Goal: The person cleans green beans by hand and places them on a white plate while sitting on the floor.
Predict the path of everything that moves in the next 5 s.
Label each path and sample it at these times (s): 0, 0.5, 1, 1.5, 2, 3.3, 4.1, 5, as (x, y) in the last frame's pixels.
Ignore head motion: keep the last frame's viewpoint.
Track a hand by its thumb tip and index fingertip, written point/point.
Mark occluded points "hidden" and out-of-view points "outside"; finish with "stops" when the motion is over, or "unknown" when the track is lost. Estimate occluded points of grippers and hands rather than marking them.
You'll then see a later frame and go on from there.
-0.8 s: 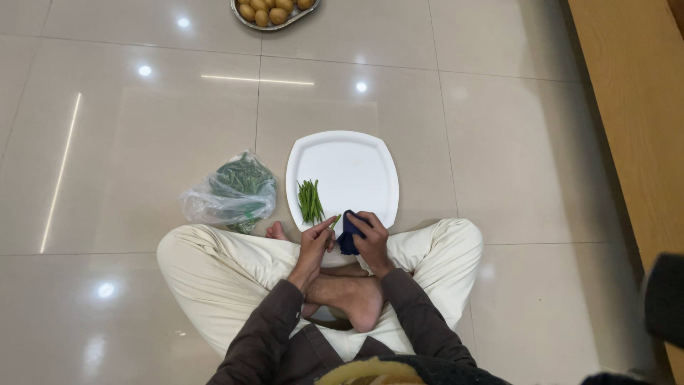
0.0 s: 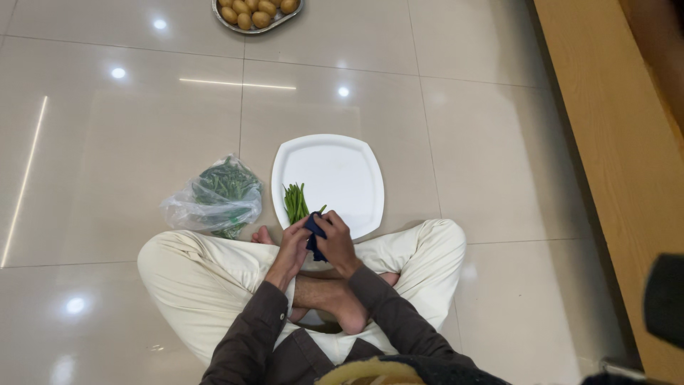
dark blue cloth: (315, 234) (311, 256) (307, 241) (348, 242) (328, 240) (338, 235) (331, 236) (312, 243)
left hand: (310, 231)/(316, 214) (304, 229)/(318, 208) (302, 224)/(316, 209) (318, 227)/(321, 212) (320, 230)/(329, 220) (316, 225)/(325, 217) (321, 229)/(332, 224) (303, 228)/(316, 213)
right hand: (317, 234)/(314, 216) (315, 250)/(307, 236) (316, 241)/(308, 223) (349, 230)/(341, 216) (337, 243)/(326, 225) (346, 237)/(339, 218) (333, 241)/(326, 221) (321, 254)/(314, 237)

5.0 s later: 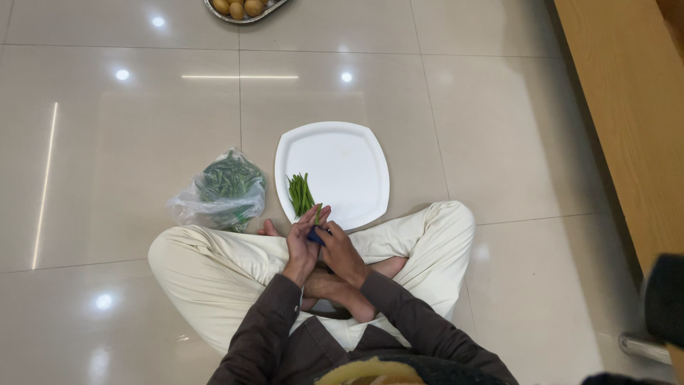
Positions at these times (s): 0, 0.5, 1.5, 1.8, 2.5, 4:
dark blue cloth: (315, 235) (312, 228) (343, 245) (352, 228) (337, 235) (340, 222)
left hand: (305, 221)/(318, 205) (308, 213)/(321, 204) (325, 218)/(328, 203) (324, 220)/(326, 202) (325, 223)/(332, 217) (322, 223)/(329, 209)
right hand: (325, 246)/(317, 229) (319, 233)/(313, 217) (347, 244)/(336, 226) (359, 224)/(351, 207) (346, 241)/(336, 222) (345, 218)/(339, 201)

